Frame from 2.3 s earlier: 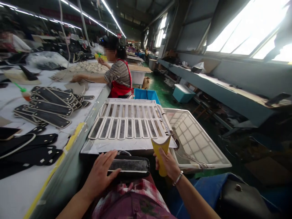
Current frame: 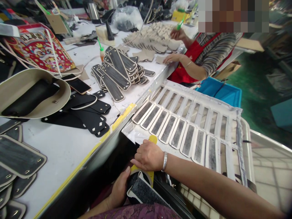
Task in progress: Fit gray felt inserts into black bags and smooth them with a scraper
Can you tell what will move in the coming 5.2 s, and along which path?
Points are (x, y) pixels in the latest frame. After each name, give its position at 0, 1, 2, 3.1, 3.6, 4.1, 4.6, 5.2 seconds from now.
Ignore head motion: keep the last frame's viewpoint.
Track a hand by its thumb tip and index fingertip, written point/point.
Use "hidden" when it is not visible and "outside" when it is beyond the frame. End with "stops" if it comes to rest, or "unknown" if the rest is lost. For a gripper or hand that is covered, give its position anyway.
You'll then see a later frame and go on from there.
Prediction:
yellow plastic scraper: (148, 164) (149, 168) (153, 181) (157, 177) (147, 176) outside outside outside
black handbag with gray felt insert: (148, 192) (148, 189) (147, 189) (149, 207) (151, 216) (152, 217) outside outside
left hand: (128, 169)/(134, 170) (133, 176)/(135, 170) (138, 168)/(144, 160) (139, 175)/(147, 173) (139, 180)/(146, 177) (135, 184)/(145, 174) (138, 184)/(147, 175) (121, 182)/(135, 170)
right hand: (131, 162)/(140, 160) (135, 159)/(143, 161) (142, 166)/(146, 169) (156, 150)/(145, 172) (147, 155)/(136, 174) (207, 212)/outside outside outside

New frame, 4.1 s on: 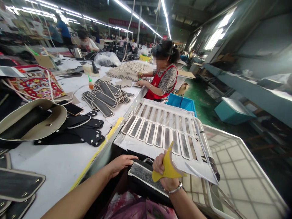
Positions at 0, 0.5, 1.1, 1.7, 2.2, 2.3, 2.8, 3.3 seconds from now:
yellow plastic scraper: (168, 168) (164, 187) (150, 204) (146, 196) (148, 200) (148, 201) (129, 195) (126, 187)
black handbag with gray felt insert: (148, 181) (154, 186) (156, 188) (158, 185) (156, 185) (155, 184) (156, 184) (155, 179)
left hand: (134, 163)/(139, 159) (136, 165)/(141, 159) (124, 163)/(132, 160) (130, 158)/(141, 159) (132, 161)/(134, 158) (130, 159)/(135, 156) (127, 154)/(139, 155) (127, 154)/(138, 154)
right hand: (168, 151)/(162, 164) (166, 169)/(156, 183) (150, 197)/(151, 200) (142, 194)/(141, 195) (148, 207)/(144, 212) (144, 208)/(141, 210) (125, 198)/(124, 207) (124, 187)/(121, 195)

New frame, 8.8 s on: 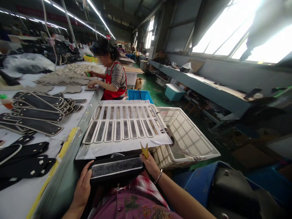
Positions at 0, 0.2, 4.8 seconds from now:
yellow plastic scraper: (145, 153) (151, 148) (141, 145)
black handbag with gray felt insert: (117, 170) (118, 169) (118, 158)
right hand: (140, 154)/(142, 156) (147, 149)/(147, 151) (143, 156)/(145, 161)

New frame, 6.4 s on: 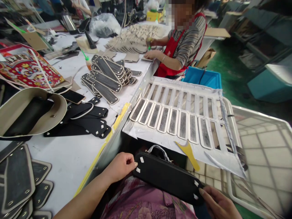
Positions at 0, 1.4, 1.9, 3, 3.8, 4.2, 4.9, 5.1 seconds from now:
black handbag with gray felt insert: (163, 161) (160, 167) (164, 169) (167, 168) (164, 169) (163, 171) (163, 167) (163, 168)
black base panel with white tabs: (168, 178) (167, 181) (171, 186) (170, 181) (166, 179) (164, 181) stops
left hand: (137, 164)/(131, 169) (190, 201)/(196, 180) (197, 206)/(209, 196) (139, 161)/(135, 167) (137, 161)/(132, 161) (137, 165)/(133, 160) stops
right hand: (199, 189)/(203, 201) (210, 197)/(210, 205) (210, 199)/(209, 205) (143, 182)/(146, 157) (140, 179)/(142, 156) (147, 188)/(143, 169) (145, 191)/(140, 173) (145, 191)/(140, 173)

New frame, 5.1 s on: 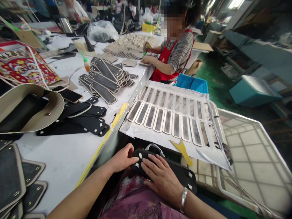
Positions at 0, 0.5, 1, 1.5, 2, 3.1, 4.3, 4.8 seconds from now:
black handbag with gray felt insert: (161, 162) (164, 162) (164, 165) (166, 165) (169, 163) (165, 164) (160, 166) (161, 172)
left hand: (138, 158)/(133, 154) (156, 150)/(155, 143) (178, 173)/(175, 163) (178, 188)/(180, 168) (156, 179)/(161, 158) (155, 182)/(154, 154) (141, 163)/(139, 146) (138, 159)/(140, 150)
right hand: (145, 181)/(140, 165) (192, 156)/(185, 156) (188, 156)/(179, 160) (187, 189)/(190, 168) (185, 174)/(185, 169) (152, 171)/(160, 160) (147, 168)/(153, 154) (156, 161)/(156, 158)

